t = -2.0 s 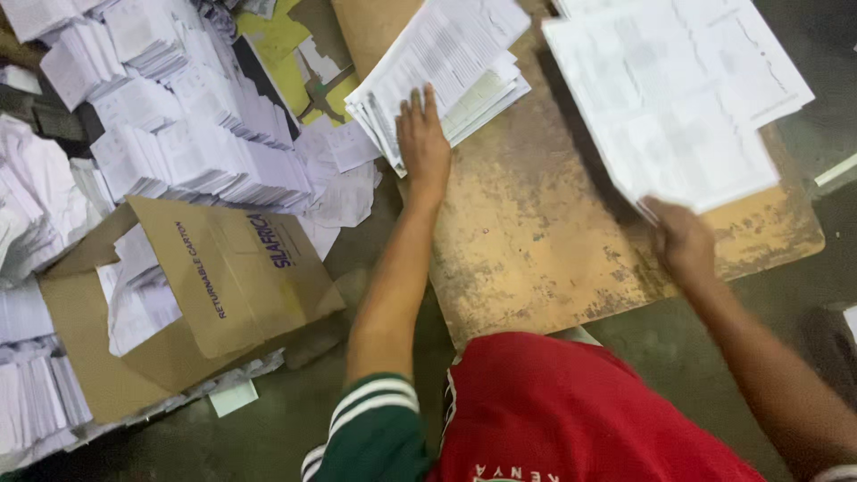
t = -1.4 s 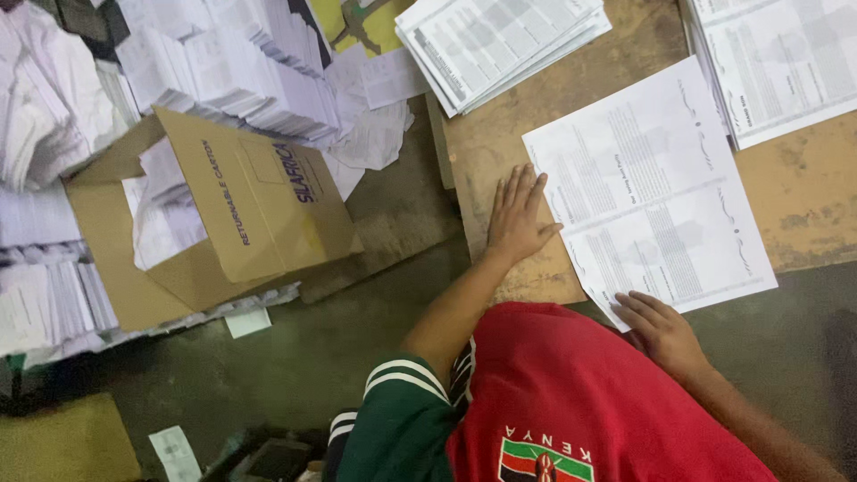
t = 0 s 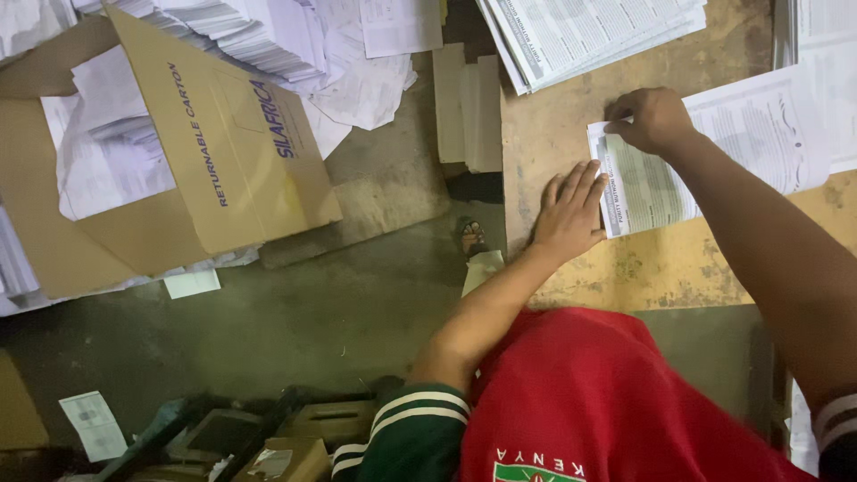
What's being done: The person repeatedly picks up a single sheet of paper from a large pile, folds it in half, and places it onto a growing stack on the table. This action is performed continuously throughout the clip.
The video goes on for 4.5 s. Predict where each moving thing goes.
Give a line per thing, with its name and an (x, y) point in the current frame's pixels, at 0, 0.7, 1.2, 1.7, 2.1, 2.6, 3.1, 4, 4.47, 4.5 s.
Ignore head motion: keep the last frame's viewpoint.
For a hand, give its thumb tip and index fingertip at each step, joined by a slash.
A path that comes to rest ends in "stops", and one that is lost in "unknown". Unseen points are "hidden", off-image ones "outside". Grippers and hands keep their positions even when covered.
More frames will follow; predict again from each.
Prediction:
printed paper sheet: (712, 150) (715, 151) (713, 147) (724, 153) (737, 162) (757, 159) (743, 165) (811, 78) outside outside
printed paper sheet: (829, 67) (829, 67) (829, 67) (829, 67) (829, 67) (829, 67) (829, 67) (851, 60) (841, 76) (826, 90)
left hand: (605, 233)/(604, 175) (607, 234)/(604, 177) (606, 231)/(602, 176) (604, 234)/(605, 174) (610, 227)/(605, 174) (612, 236)/(605, 177) (591, 218)/(598, 165) (628, 148)/(633, 128) (564, 25)/outside (556, 36)/outside
right hand: (606, 126)/(610, 117) (606, 128)/(612, 120) (600, 126)/(608, 116) (610, 236)/(608, 214) (613, 262)/(606, 245) (647, 253)/(643, 233) (788, 219)/(804, 200) (769, 161)/(793, 146) (802, 188)/(803, 164) (783, 203)/(783, 180)

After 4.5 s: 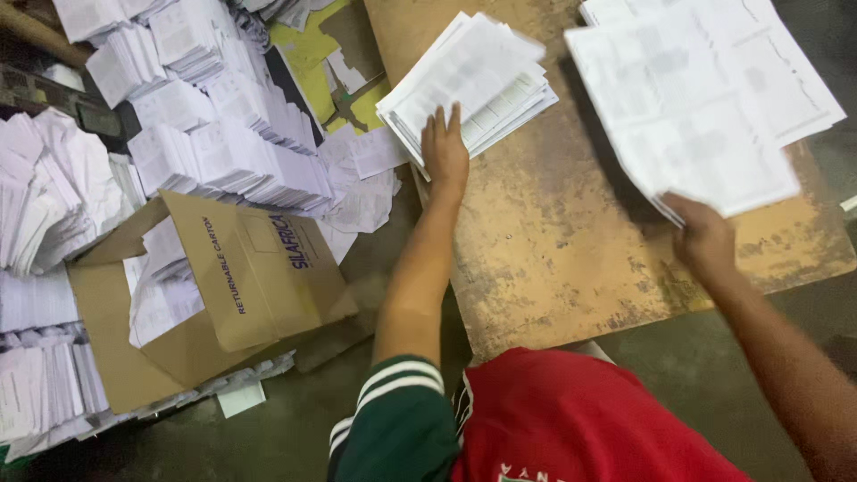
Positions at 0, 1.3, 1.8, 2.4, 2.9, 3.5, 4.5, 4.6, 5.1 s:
printed paper sheet: (458, 83) (463, 119) stops
printed paper sheet: (680, 118) (550, 193) (540, 189) (537, 187) (535, 188) (529, 190) (532, 197) stops
printed paper sheet: (790, 67) (790, 67) (790, 67) (790, 67) (790, 67) (790, 67) (790, 67) (790, 67) (712, 80)
left hand: (442, 137)/(453, 104) (505, 289)/(479, 259) (505, 286)/(476, 244) (501, 285)/(472, 242) (500, 285)/(472, 243) (500, 285)/(473, 242) (502, 278)/(474, 239) (501, 278)/(479, 238) (521, 271)/(511, 227)
right hand: (673, 212)/(663, 193) (461, 209)/(466, 207) (460, 211)/(458, 206) (457, 209)/(457, 205) (455, 209)/(457, 203) (502, 261)/(496, 256) (606, 221)/(615, 200) (623, 209)/(618, 197) (662, 173)/(692, 162)

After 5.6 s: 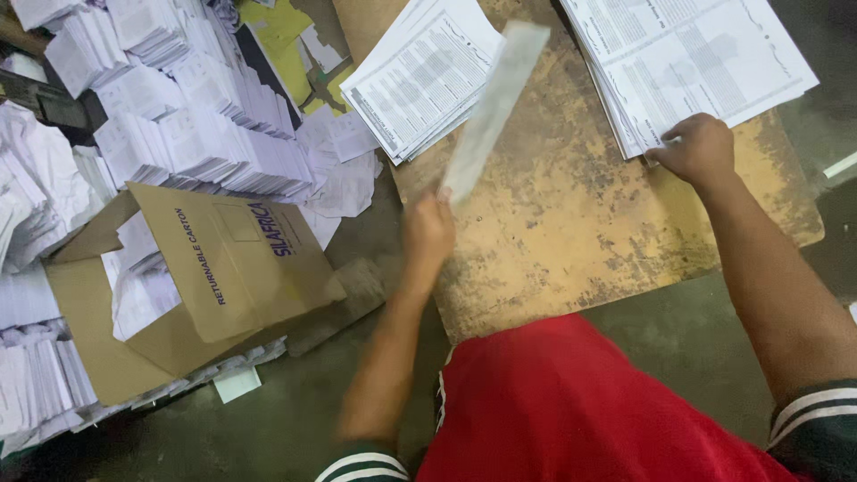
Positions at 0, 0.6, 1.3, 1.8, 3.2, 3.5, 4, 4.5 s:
printed paper sheet: (495, 112) (434, 77) (432, 105) stops
printed paper sheet: (696, 54) (690, 69) (560, 215) (569, 163) (544, 160) (541, 160) (542, 165) (525, 172)
left hand: (446, 197)/(445, 186) (452, 137)/(433, 107) (495, 264)/(462, 223) (486, 264)/(466, 232) (483, 265)/(456, 223) (481, 265)/(453, 224) stops
right hand: (647, 154)/(666, 140) (665, 169)/(652, 150) (575, 334)/(559, 321) (465, 177)/(467, 176) (448, 183)/(449, 177) (442, 183)/(443, 178) (446, 186)/(449, 176) (488, 274)/(474, 254)

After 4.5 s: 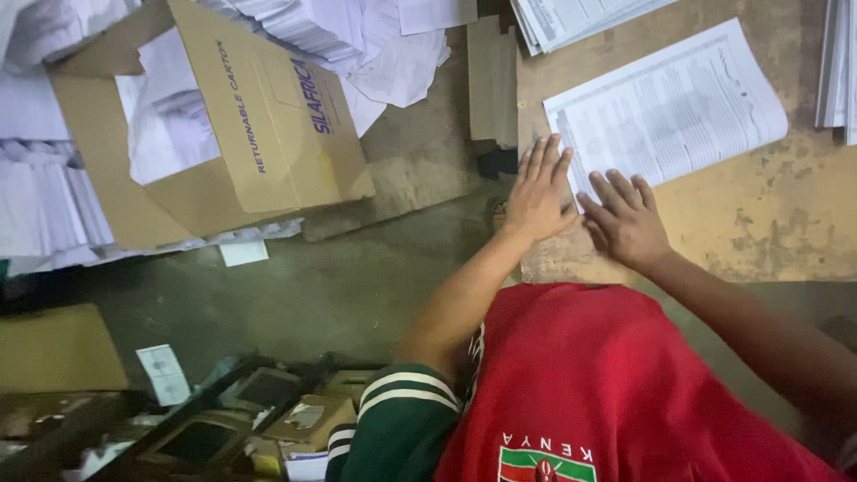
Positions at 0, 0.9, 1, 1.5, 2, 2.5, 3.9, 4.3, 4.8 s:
printed paper sheet: (666, 110) (680, 121) (673, 120) (681, 118) outside outside outside stops
printed paper sheet: (850, 80) (850, 80) (850, 80) outside outside outside (711, 126) (700, 115) (700, 110)
left hand: (573, 206)/(569, 150) (577, 202)/(567, 148) (577, 204)/(591, 153) (615, 181)/(623, 148) (599, 6)/outside (606, 63)/(606, 6) (599, 217)/(583, 173) (598, 215)/(574, 161) (593, 216)/(583, 161)
right hand: (588, 222)/(580, 194) (759, 179)/(764, 153) (768, 172)/(776, 150) (819, 124)/outside (834, 125)/outside outside (588, 114)/(589, 114) (576, 112)/(583, 109) (574, 111)/(582, 106)

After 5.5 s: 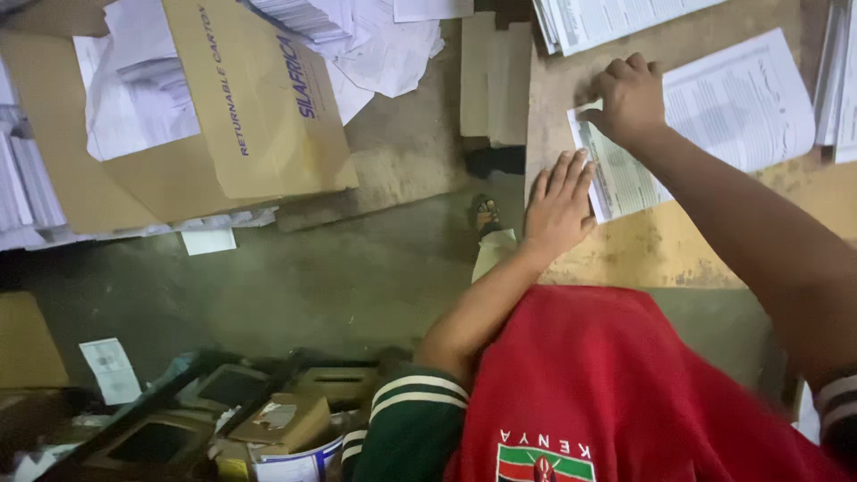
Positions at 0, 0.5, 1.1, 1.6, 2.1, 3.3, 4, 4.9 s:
printed paper sheet: (699, 120) (686, 128) (688, 124) (673, 130) (678, 109) outside stops
printed paper sheet: (848, 100) (848, 100) (848, 100) (848, 100) outside (708, 179) (720, 121) (725, 115)
left hand: (593, 220)/(592, 163) (587, 208)/(590, 164) (596, 218)/(589, 164) (598, 221)/(627, 173) (622, 173)/(637, 152) (621, 210)/(609, 145) (618, 210)/(600, 152) (610, 210)/(609, 156)
right hand: (580, 117)/(594, 100) (606, 245)/(596, 221) (653, 226)/(643, 213) (789, 186)/(798, 180) (808, 142)/(842, 132) (673, 310)/(666, 294) (603, 103)/(608, 99) (604, 101)/(613, 94)

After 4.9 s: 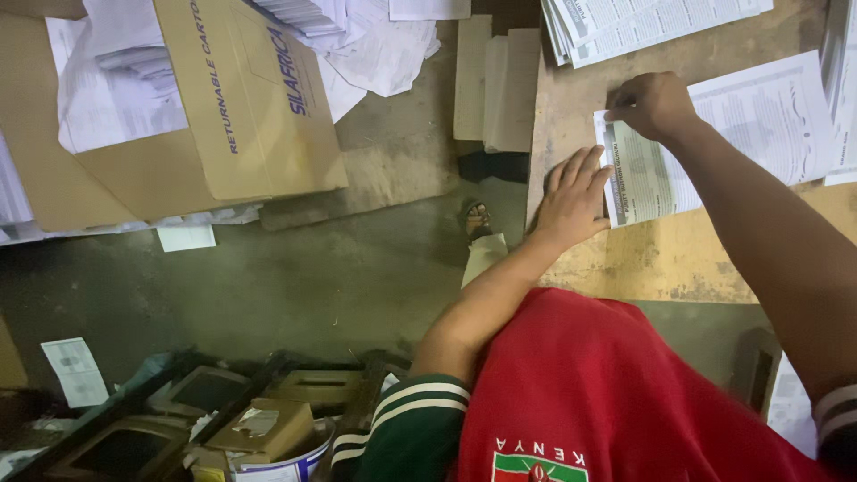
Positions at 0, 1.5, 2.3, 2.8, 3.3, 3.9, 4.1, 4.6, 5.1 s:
printed paper sheet: (720, 134) (752, 148) (733, 151) (735, 145) outside outside stops
printed paper sheet: (846, 94) (846, 94) (846, 94) outside outside (712, 198) (680, 199) (669, 161) (702, 136)
left hand: (608, 222)/(609, 169) (608, 218)/(610, 164) (600, 215)/(646, 178) (651, 203)/(654, 172) (711, 5)/outside (619, 94)/(634, 55) (606, 189)/(605, 155) (601, 240)/(596, 169) (593, 228)/(584, 182)
right hand: (604, 114)/(613, 107) (618, 249)/(611, 229) (792, 200)/(796, 188) (803, 162)/(834, 157) (840, 149)/(846, 137) (667, 315)/(648, 294) (650, 325)/(632, 303) (693, 202)/(699, 196) (591, 117)/(598, 108)

